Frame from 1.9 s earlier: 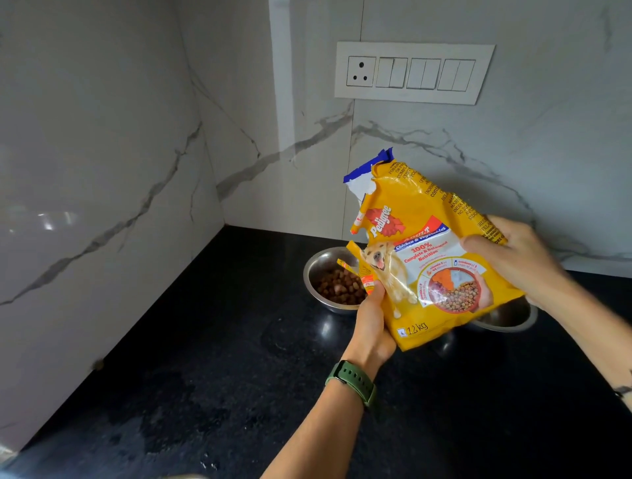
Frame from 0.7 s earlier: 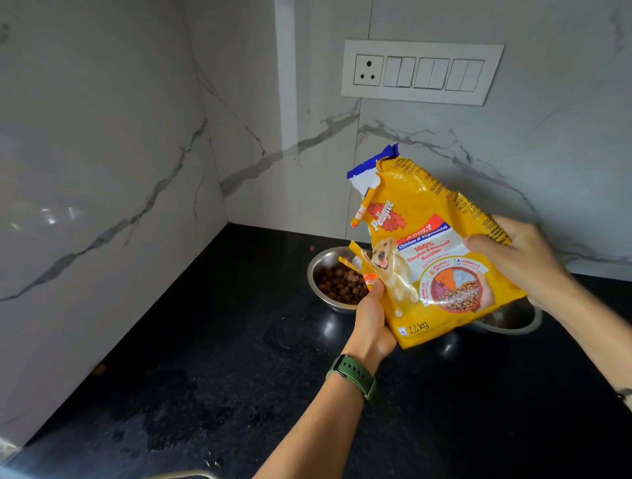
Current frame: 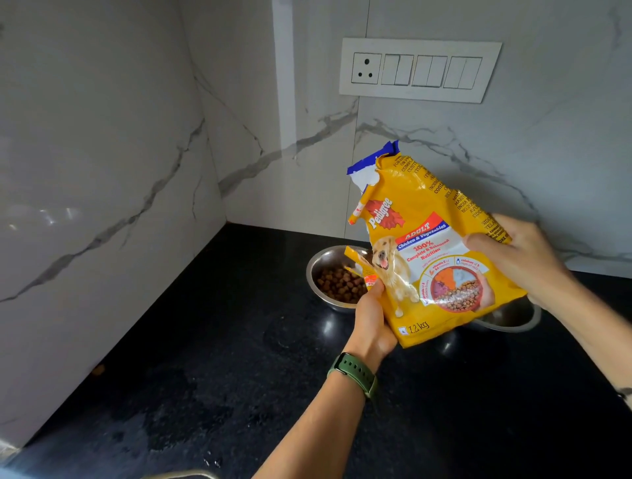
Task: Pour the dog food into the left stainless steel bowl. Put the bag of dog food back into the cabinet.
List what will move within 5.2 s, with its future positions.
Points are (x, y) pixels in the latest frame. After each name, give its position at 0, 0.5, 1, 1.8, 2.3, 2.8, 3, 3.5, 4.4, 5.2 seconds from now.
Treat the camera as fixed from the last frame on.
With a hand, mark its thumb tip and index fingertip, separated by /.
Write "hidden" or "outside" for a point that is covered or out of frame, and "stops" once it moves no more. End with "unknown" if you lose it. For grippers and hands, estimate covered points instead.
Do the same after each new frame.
yellow Pedigree dog food bag: (433, 251) (429, 249) (425, 252) (428, 248) (434, 245) (438, 252) (440, 257) (461, 282) (419, 216) hidden
left hand: (385, 276)/(409, 275) (380, 271)/(407, 270) (373, 277)/(403, 274) (373, 273)/(401, 269) (380, 273)/(407, 265) (383, 274)/(411, 267) (384, 277)/(414, 272) (387, 273)/(415, 279) (305, 202)/(309, 232) unknown
right hand: (461, 235)/(460, 240) (463, 236)/(459, 237) (457, 235)/(453, 233) (461, 232)/(456, 234) (471, 229)/(467, 231) (475, 236)/(471, 236) (477, 244)/(473, 242) (500, 317)/(500, 293) (466, 249)/(470, 189) unknown

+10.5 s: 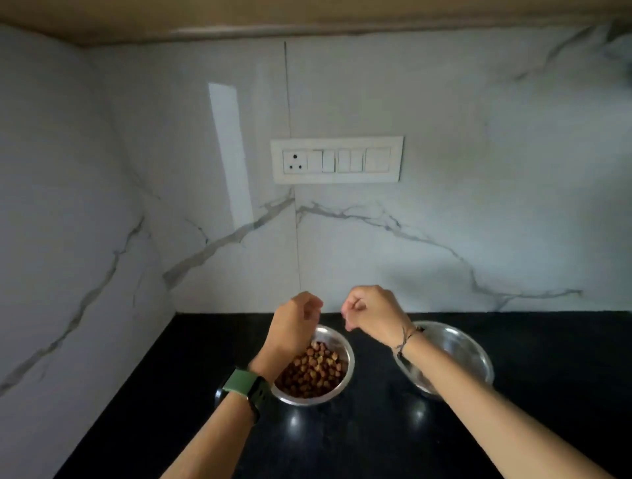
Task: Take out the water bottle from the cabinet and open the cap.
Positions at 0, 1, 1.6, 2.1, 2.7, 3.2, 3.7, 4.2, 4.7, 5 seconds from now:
green plastic water bottle: hidden outside outside outside outside outside (489, 443) (495, 430) (499, 436) (499, 434)
green bottle cap: hidden outside outside outside hidden outside (571, 401) (536, 371) (545, 370) (539, 371)
left hand: (317, 309)/(322, 301) outside outside outside unknown
right hand: (349, 314)/(343, 315) outside outside outside outside (622, 345)/(609, 237) (460, 472)/(484, 411) (458, 448)/(506, 418) (466, 457)/(499, 415) (464, 457)/(500, 413)

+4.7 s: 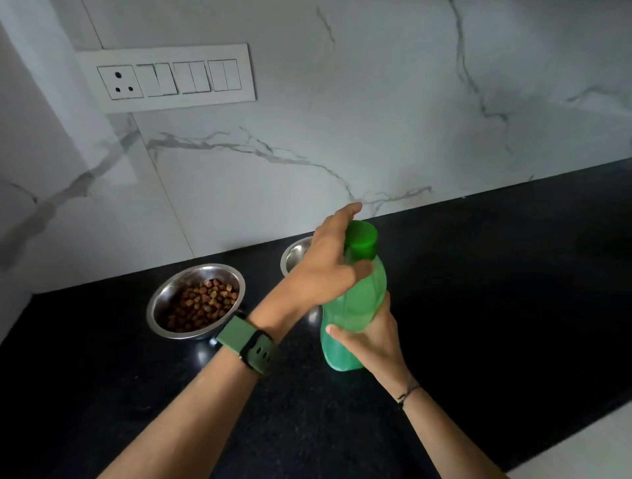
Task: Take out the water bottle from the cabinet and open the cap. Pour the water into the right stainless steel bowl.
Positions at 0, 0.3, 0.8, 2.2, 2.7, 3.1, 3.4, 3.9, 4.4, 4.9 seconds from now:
green plastic water bottle: (354, 306) (354, 305) (353, 307) (351, 306) (352, 309) (356, 306) (352, 303) (367, 284) (397, 288) (405, 287)
green bottle cap: (360, 239) (356, 241) (355, 240) (354, 237) (352, 239) (350, 222) (310, 207) (257, 306) (262, 321) (254, 337)
left hand: (374, 263)/(361, 202) (361, 260)/(349, 206) (374, 255)/(347, 209) (347, 272)/(344, 238) (389, 258)/(347, 209) (389, 217)/(330, 205) (354, 191)/(310, 199) (268, 282)/(272, 295) (269, 296)/(276, 306) (259, 310)/(264, 322)
right hand: (327, 328)/(355, 291) (326, 330)/(356, 289) (328, 331)/(355, 289) (326, 331)/(354, 290) (326, 332)/(353, 292) (319, 334)/(354, 289) (327, 329)/(360, 283) (345, 295)/(372, 249) (376, 299)/(388, 251) (385, 299)/(392, 251)

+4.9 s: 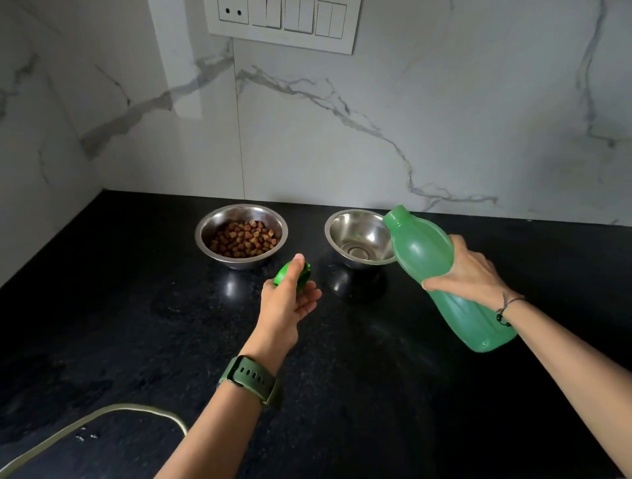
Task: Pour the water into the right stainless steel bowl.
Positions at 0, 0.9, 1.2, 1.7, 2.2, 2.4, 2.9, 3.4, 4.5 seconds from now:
green plastic water bottle: (446, 281) (453, 286) (459, 288) (464, 289) (465, 290) (466, 289) (467, 290) (471, 289) (484, 286)
green bottle cap: (292, 275) (301, 281) (302, 284) (302, 284) (301, 284) (302, 285) (301, 286) (298, 289) (297, 293)
left hand: (302, 254)/(300, 269) (311, 263)/(306, 277) (312, 264)/(308, 278) (312, 264)/(308, 277) (312, 264)/(308, 277) (312, 265)/(308, 277) (311, 266)/(308, 278) (308, 269)/(305, 280) (306, 273)/(304, 286)
right hand: (423, 286)/(444, 243) (430, 293)/(447, 250) (436, 296)/(454, 253) (441, 297)/(458, 252) (441, 298)/(457, 249) (440, 296)/(458, 249) (440, 297)/(459, 252) (443, 295)/(461, 250) (454, 294)/(474, 244)

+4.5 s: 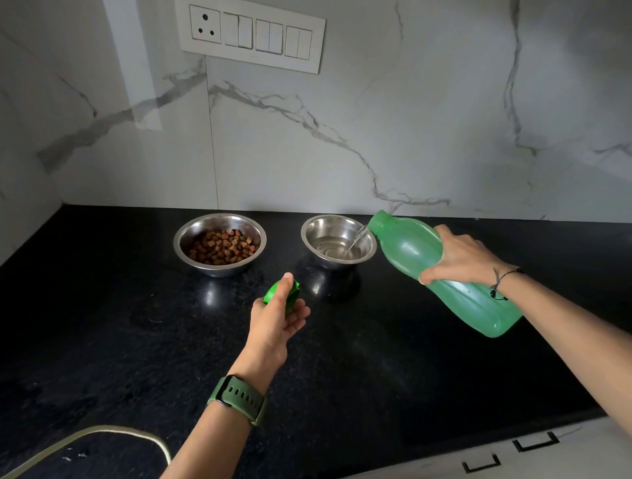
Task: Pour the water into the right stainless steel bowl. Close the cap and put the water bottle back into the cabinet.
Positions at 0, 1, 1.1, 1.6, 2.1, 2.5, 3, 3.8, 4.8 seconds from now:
green plastic water bottle: (444, 274) (444, 274) (442, 274) (438, 270) (437, 267) (430, 271) (401, 271) (380, 258) (372, 249)
green bottle cap: (282, 293) (277, 303) (277, 302) (274, 304) (273, 300) (281, 278) (350, 164) (388, 158) (386, 153)
left hand: (291, 273)/(287, 286) (286, 282)/(284, 296) (286, 283)/(283, 296) (283, 284)/(280, 297) (282, 282)/(281, 294) (290, 260)/(288, 275) (368, 150)/(347, 162) (351, 133)/(363, 130) (366, 135)/(370, 108)
right hand: (421, 282)/(434, 238) (419, 283)/(433, 239) (417, 281)/(432, 240) (413, 279)/(428, 240) (412, 277)/(423, 238) (406, 280)/(419, 239) (377, 273)/(405, 228) (362, 258)/(392, 216) (349, 251)/(381, 214)

